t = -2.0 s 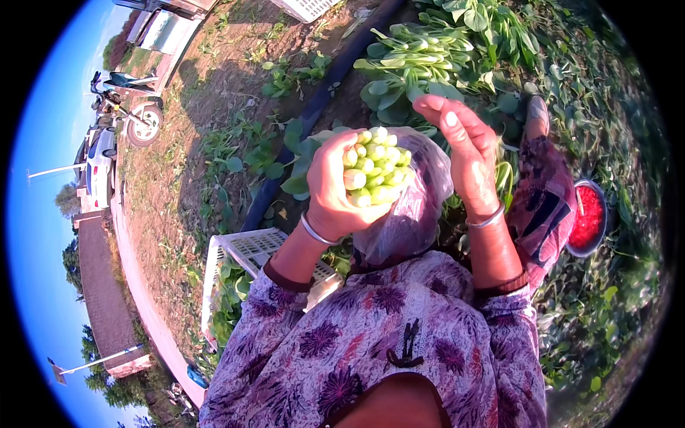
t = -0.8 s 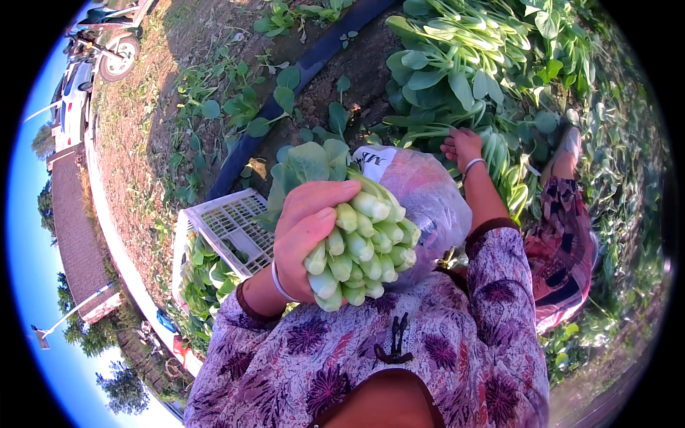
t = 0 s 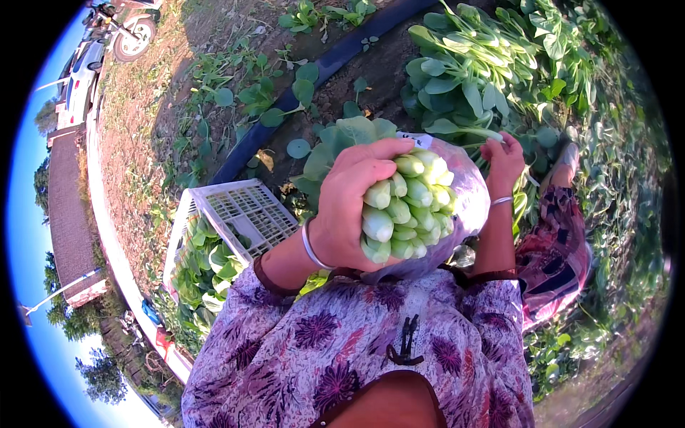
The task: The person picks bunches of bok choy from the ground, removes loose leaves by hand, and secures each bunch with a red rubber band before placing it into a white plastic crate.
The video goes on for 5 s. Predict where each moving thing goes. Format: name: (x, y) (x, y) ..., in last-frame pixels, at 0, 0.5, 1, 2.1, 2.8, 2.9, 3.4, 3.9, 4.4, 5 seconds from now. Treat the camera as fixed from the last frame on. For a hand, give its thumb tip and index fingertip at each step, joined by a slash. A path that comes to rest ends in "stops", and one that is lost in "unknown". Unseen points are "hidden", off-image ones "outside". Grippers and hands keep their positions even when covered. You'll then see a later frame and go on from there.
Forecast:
bunch of bok choy: (405, 203) (458, 225) (465, 226) (469, 210) (467, 166) (456, 167) (424, 179) (412, 192) (385, 203) (384, 181)
single bok choy plant: (467, 131) (451, 137) (478, 145) hidden hidden hidden hidden hidden hidden hidden
single bok choy plant: hidden hidden hidden hidden hidden hidden hidden (487, 129) (482, 154) hidden
left hand: (419, 240)/(394, 165) (471, 240)/(482, 179) (468, 237)/(482, 187) (461, 216)/(493, 141) (456, 199)/(475, 120) (452, 206)/(460, 119) (432, 205)/(406, 126) (420, 236)/(399, 142) (401, 244)/(360, 154) (391, 205)/(359, 131)
right hand: (489, 138)/(499, 133) (487, 173)/(506, 134) (508, 172)/(521, 144) (484, 208)/(490, 166) (560, 179)/(557, 174) (543, 167)/(542, 164) (475, 115)/(478, 112) (504, 129)/(510, 131) (496, 149)/(502, 146) (452, 130)/(462, 126)

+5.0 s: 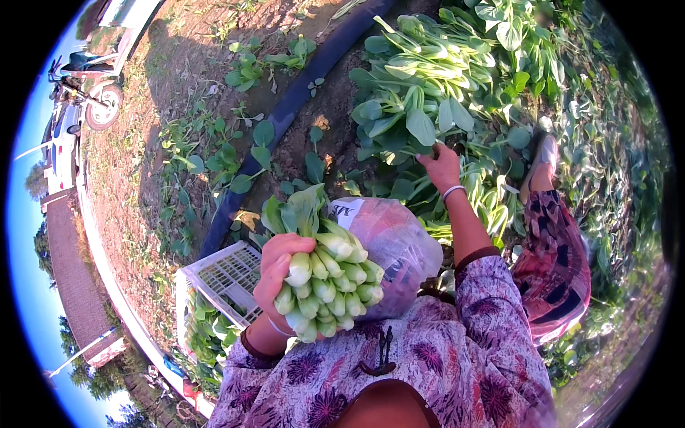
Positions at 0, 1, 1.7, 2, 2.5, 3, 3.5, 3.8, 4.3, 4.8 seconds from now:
bunch of bok choy: (326, 280) (428, 305) (425, 308) (422, 313) (408, 280) (393, 296) (415, 314) (430, 305) (471, 283) (482, 277)
single bok choy plant: (415, 152) (392, 251) (388, 265) (355, 278) hidden hidden hidden hidden hidden hidden
left hand: (342, 294)/(291, 244) (440, 298)/(429, 280) (435, 309)/(432, 283) (436, 306)/(444, 291) (418, 298)/(409, 244) (405, 313)/(390, 293) (422, 298)/(419, 295) (437, 303)/(445, 286) (469, 282)/(499, 267) (474, 285)/(508, 256)
right hand: (418, 157)/(429, 149) (472, 260)/(454, 237) (435, 287)/(436, 243) (428, 290)/(429, 245) (459, 300)/(475, 247) (414, 306)/(418, 266) (386, 362)/(430, 273) (403, 344)/(446, 269) (554, 271)/(551, 275) (536, 252)/(537, 257)

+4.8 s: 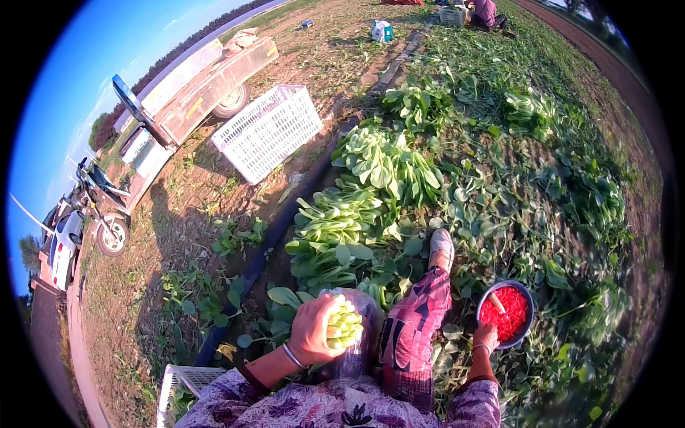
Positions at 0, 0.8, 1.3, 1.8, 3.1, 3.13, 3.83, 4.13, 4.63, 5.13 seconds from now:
bunch of bok choy: (341, 324) (342, 325) (339, 326) (318, 322) (320, 328) (320, 327) (346, 325) (356, 319) (359, 326) (369, 325)
red rubber band: hidden hidden (507, 314) (389, 334) hidden hidden hidden (360, 308) hidden hidden
left hand: (352, 339)/(338, 300) (351, 338)/(337, 300) (353, 333)/(336, 300) (327, 332)/(310, 296) (330, 337)/(312, 301) (330, 337)/(312, 303) (349, 335)/(345, 298) (356, 334)/(352, 297) (363, 338)/(357, 296) (366, 336)/(367, 296)
right hand: (479, 324)/(485, 328) (495, 321)/(495, 324) (504, 314)/(506, 308) (390, 330)/(386, 323) (320, 293)/(317, 290) (320, 294)/(318, 291) (353, 292)/(349, 292) (369, 290)/(364, 283) (364, 289)/(354, 280) (376, 297)/(368, 290)

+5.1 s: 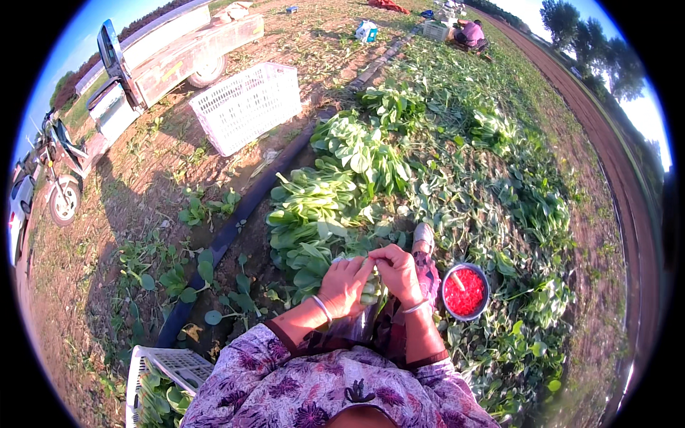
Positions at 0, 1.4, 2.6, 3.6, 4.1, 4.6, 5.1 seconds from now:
bunch of bok choy: (369, 287) (368, 283) (371, 281) (374, 284) (349, 276) (349, 275) (350, 268)
red rubber band: hidden (384, 308) (377, 273) (378, 288) (348, 282) (346, 279) (344, 275)
left hand: (365, 299)/(370, 259) (366, 291)/(366, 255) (367, 296)/(371, 260) (368, 292)/(374, 259) (351, 287)/(355, 254) (351, 287)/(349, 249) (354, 289)/(346, 249)
right hand: (378, 260)/(372, 253) (393, 329)/(394, 318) (386, 271)/(387, 259) (387, 315)/(389, 289) (360, 297)/(360, 257) (361, 291)/(353, 249) (364, 288)/(354, 251)

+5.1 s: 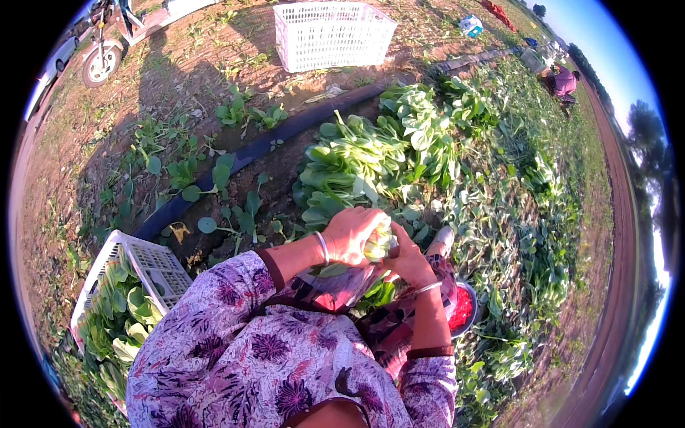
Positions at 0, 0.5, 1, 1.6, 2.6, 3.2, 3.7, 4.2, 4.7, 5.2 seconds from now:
bunch of bok choy: (377, 242) (366, 240) (367, 239) (384, 249) (372, 253) (375, 254) (380, 251) (397, 261) (422, 293) (440, 299)
red rubber band: (368, 246) (368, 241) (364, 250) (382, 261) hidden hidden (379, 256) (382, 284) (405, 312) (425, 310)
left hand: (372, 264)/(385, 222) (370, 262)/(375, 216) (370, 259)/(377, 215) (383, 263)/(390, 229) (381, 254)/(383, 226) (381, 254)/(386, 227) (374, 269)/(388, 223) (398, 299)/(402, 222) (414, 326)/(430, 258) (439, 332)/(458, 269)
right hand: (380, 268)/(387, 226) (376, 265)/(379, 230) (377, 264)/(385, 253) (368, 281)/(375, 272) (382, 228)/(381, 214) (391, 231)/(388, 216) (402, 257)/(387, 256) (445, 284)/(440, 234) (459, 301)/(451, 260) (465, 304)/(464, 270)

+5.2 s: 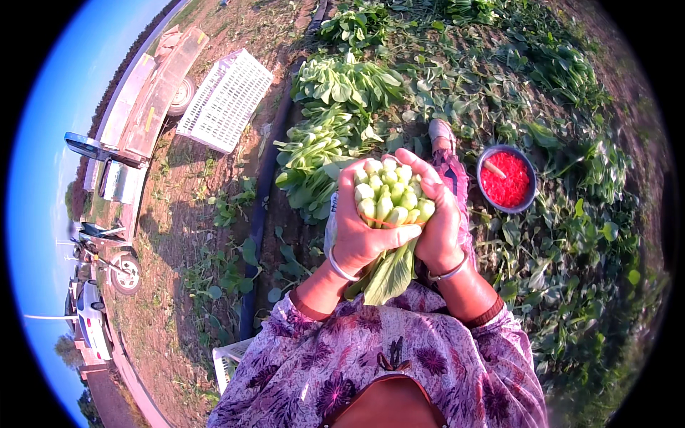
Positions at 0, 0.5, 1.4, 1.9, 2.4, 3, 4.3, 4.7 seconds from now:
bunch of bok choy: (391, 201) (376, 201) (330, 227) (342, 235) (346, 242) (348, 236) hidden hidden
red rubber band: (385, 224) (371, 190) (317, 201) (341, 202) (337, 204) (350, 209) hidden hidden
left hand: (416, 231)/(375, 163) (386, 199)/(373, 158) (339, 205)/(343, 186) (318, 202)/(317, 193) (336, 210)/(331, 205) (339, 210)/(323, 188) (246, 310)/(240, 308) (264, 331)/(268, 327)
right hand: (427, 180)/(399, 153) (481, 129)/(471, 87) (345, 197)/(348, 171) (342, 223)/(345, 191) (343, 212)/(344, 201) (339, 223)/(350, 186) unknown

